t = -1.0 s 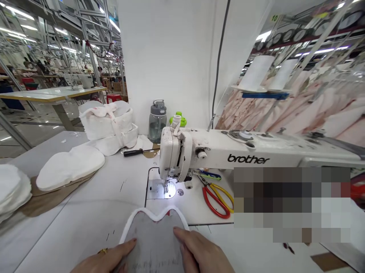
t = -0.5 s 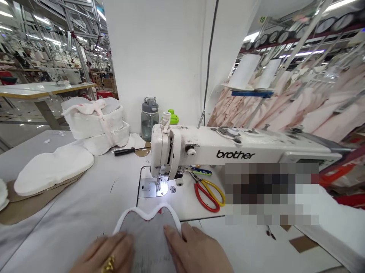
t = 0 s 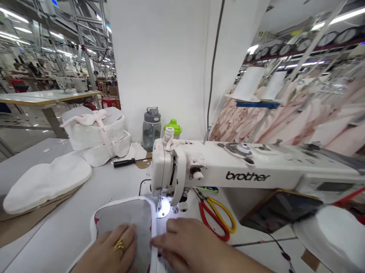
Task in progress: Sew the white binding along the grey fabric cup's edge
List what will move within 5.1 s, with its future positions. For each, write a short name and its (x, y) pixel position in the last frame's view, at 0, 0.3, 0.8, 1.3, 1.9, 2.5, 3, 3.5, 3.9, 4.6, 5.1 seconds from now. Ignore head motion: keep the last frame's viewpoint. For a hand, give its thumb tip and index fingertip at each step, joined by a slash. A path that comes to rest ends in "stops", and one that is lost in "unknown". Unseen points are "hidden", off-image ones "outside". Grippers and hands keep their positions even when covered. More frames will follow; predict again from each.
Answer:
grey fabric cup with white binding: (121, 237) (130, 217) (133, 212) (132, 206) (134, 204) (127, 201) (124, 217) (125, 224) (126, 223) (130, 208) (130, 199)
left hand: (124, 250)/(137, 236) (140, 222)/(152, 218) (143, 215)/(155, 207) (145, 211)/(155, 203) (139, 215)/(156, 219) (144, 214)/(155, 204) (140, 220)/(154, 211) (146, 221)/(156, 210) (146, 222)/(155, 208) (147, 221)/(155, 224) (145, 212)/(157, 213)
right hand: (164, 250)/(155, 244) (163, 235)/(158, 225) (162, 229)/(157, 211) (173, 203)/(168, 215) (163, 236)/(157, 222) (165, 225)/(160, 215) (165, 225)/(160, 220) (165, 226)/(159, 220) (163, 232)/(157, 222) (165, 226)/(160, 220) (164, 227)/(158, 215)

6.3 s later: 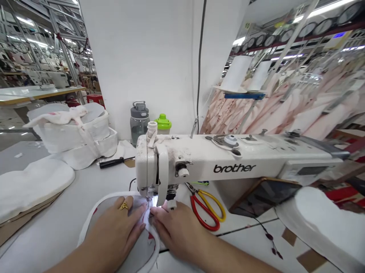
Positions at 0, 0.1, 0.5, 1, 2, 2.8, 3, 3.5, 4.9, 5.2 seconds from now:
grey fabric cup with white binding: (119, 234) (119, 234) (134, 236) (137, 232) (131, 223) (128, 213) (128, 209) (127, 198) (113, 212) (113, 216)
left hand: (139, 220)/(146, 210) (136, 220)/(146, 209) (132, 231)/(146, 218) (143, 227)/(148, 210) (139, 249)/(146, 215) (129, 241)/(144, 215) (125, 236)/(145, 216) (125, 219)/(146, 215) (139, 220)/(145, 211) (128, 219)/(145, 213)
right hand: (156, 220)/(152, 214) (156, 219)/(153, 215) (160, 236)/(156, 233) (167, 222)/(160, 220) (161, 218)/(163, 221) (163, 220)/(161, 220) (161, 222)/(160, 222) (158, 226)/(151, 216) (157, 223)/(152, 214) (158, 222)/(155, 217)

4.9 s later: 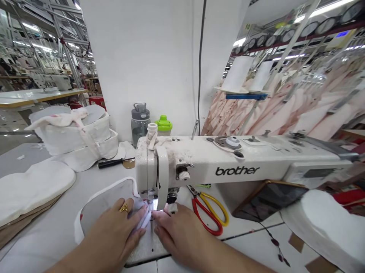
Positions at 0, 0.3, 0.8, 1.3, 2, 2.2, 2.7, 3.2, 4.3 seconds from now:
grey fabric cup with white binding: (113, 215) (113, 220) (113, 232) (116, 226) (118, 210) (115, 209) (115, 214) (111, 220) (125, 225)
left hand: (139, 224)/(146, 214) (128, 223)/(145, 216) (137, 230)/(147, 215) (138, 233)/(147, 212) (138, 223)/(149, 219) (140, 218)/(148, 216) (132, 218)/(147, 216) (136, 219)/(147, 209) (136, 235)/(147, 214)
right hand: (157, 227)/(152, 218) (159, 226)/(155, 221) (158, 228)/(153, 222) (157, 228)/(153, 223) (156, 234)/(153, 228) (157, 228)/(152, 220) (155, 231)/(148, 221) (155, 229)/(151, 221) (157, 231)/(154, 226)

